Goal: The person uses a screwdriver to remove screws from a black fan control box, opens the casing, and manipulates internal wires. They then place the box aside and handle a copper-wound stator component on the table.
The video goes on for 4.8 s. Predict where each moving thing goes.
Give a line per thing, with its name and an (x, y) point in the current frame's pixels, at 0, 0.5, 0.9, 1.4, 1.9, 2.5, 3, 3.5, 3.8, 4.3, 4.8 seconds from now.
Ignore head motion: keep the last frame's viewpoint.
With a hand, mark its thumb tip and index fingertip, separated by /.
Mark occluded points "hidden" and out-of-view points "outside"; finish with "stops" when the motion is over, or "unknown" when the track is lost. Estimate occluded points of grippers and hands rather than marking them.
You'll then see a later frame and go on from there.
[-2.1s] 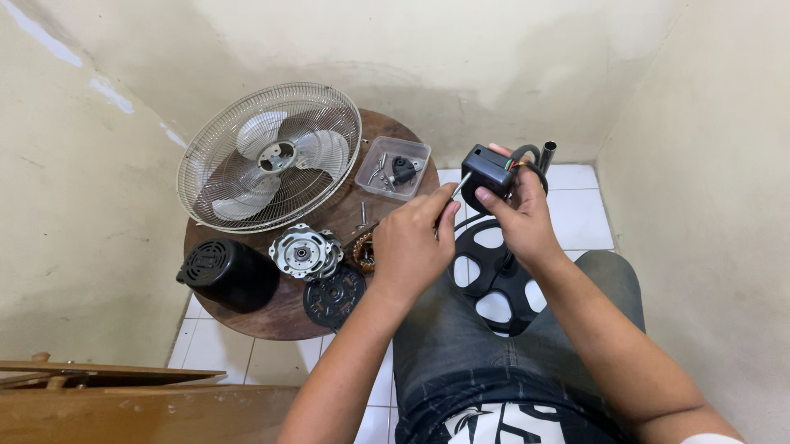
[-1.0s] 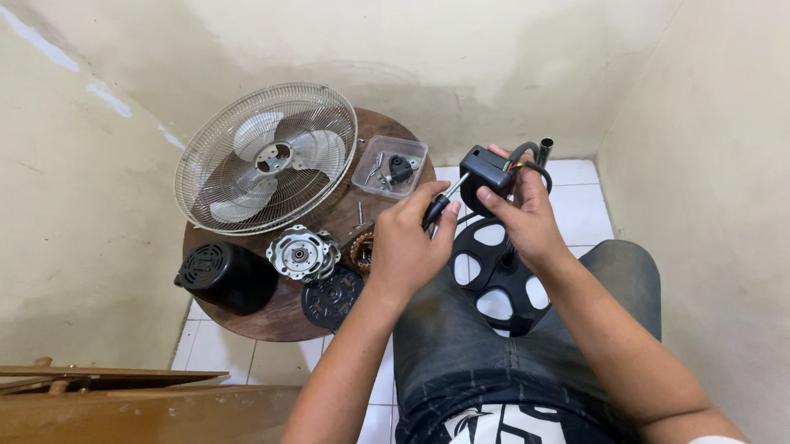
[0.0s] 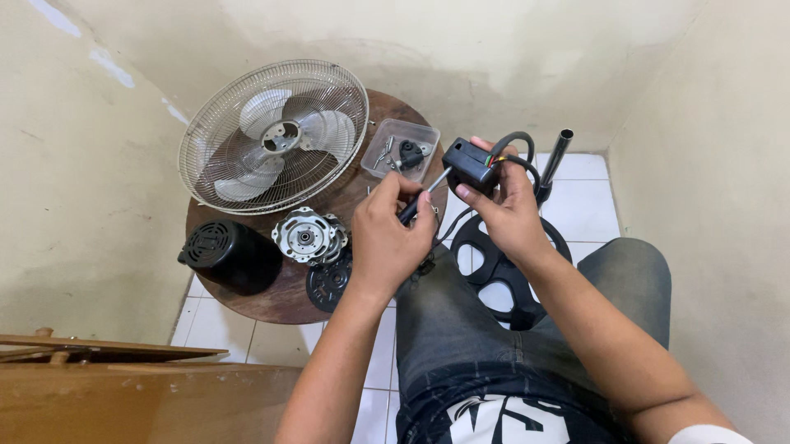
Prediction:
black-handled screwdriver: (420, 199) (424, 194) (414, 200) (426, 203) (450, 184) (443, 186) (412, 213) (404, 232) (402, 237) (405, 231) (360, 228)
black fan control box: (472, 169) (461, 175) (458, 179) (466, 182) (491, 169) (505, 179) (471, 204) (445, 225) (448, 234) (452, 236) (499, 166)
left hand: (426, 196)/(415, 193) (426, 213)/(420, 198) (417, 203)/(401, 216) (432, 205)/(419, 205) (453, 199)/(453, 176) (448, 190)/(438, 189) (424, 215)/(424, 209) (429, 238)/(415, 220) (427, 241)/(422, 230) (415, 226)/(426, 235) (379, 231)/(373, 224)
right hand: (459, 192)/(474, 143) (449, 196)/(462, 147) (445, 200)/(456, 153) (455, 204)/(466, 157) (478, 188)/(490, 143) (513, 174)/(510, 149) (477, 185)/(462, 177) (448, 189)/(430, 194) (455, 183)/(440, 213) (459, 251)/(427, 210) (494, 174)/(483, 170)

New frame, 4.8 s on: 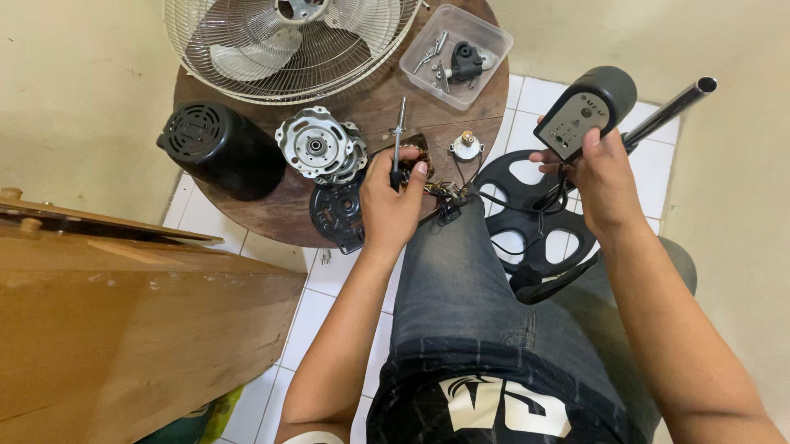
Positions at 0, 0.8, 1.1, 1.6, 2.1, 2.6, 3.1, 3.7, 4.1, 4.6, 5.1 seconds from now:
black-handled screwdriver: (396, 158) (405, 165) (403, 162) (371, 148) (370, 95) (384, 96) (397, 93) (398, 98) (388, 98) (385, 106) (379, 104)
black fan control box: (585, 113) (450, 261) (452, 263) (446, 243) stops
copper-wound stator: (413, 158) (415, 157) (415, 157) (406, 149) (403, 145) (403, 147) (405, 152) (410, 149) (403, 149) (405, 150) (413, 147)
left hand: (420, 167)/(413, 157) (417, 181)/(408, 142) (415, 179)/(408, 142) (393, 147)/(380, 129) (378, 108)/(374, 101) (384, 114)/(382, 104) (394, 105)/(392, 92) (396, 96)/(391, 95) (384, 121)/(383, 102) (376, 121)/(384, 113) (409, 143)/(398, 119)
right hand: (595, 130)/(573, 118) (465, 287)/(449, 240) (466, 293)/(449, 239) (451, 163)/(456, 133) (418, 137)/(401, 116) (414, 141)/(399, 119) (419, 143)/(400, 122) (425, 152)/(404, 122) (424, 156)/(401, 115) (435, 152)/(399, 119) (441, 157)/(406, 117)

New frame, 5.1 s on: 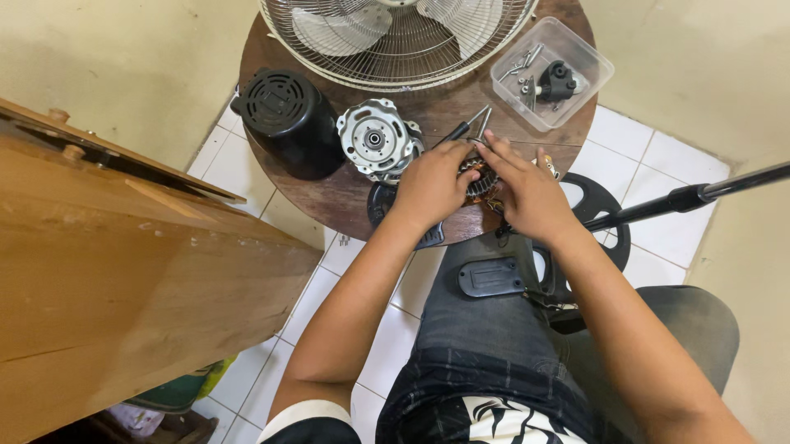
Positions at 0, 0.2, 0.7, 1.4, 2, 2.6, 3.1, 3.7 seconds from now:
copper-wound stator: (479, 176) (483, 177) (479, 177) (481, 188) (480, 199) (473, 193) stops
metal rotor with shaft: (480, 134) (480, 134) (480, 134) (480, 134) (480, 134) (480, 134) (440, 102) (438, 109)
left hand: (478, 173)/(472, 146) (478, 175)/(472, 148) (475, 176)/(469, 150) (470, 189)/(469, 154) (468, 208)/(474, 172) (455, 153)/(453, 151) (436, 120)/(420, 104) (434, 131)/(422, 116)
right hand: (504, 192)/(480, 146) (538, 184)/(519, 134) (542, 180)/(538, 150) (500, 194)/(499, 143) (497, 212)/(494, 170) stops

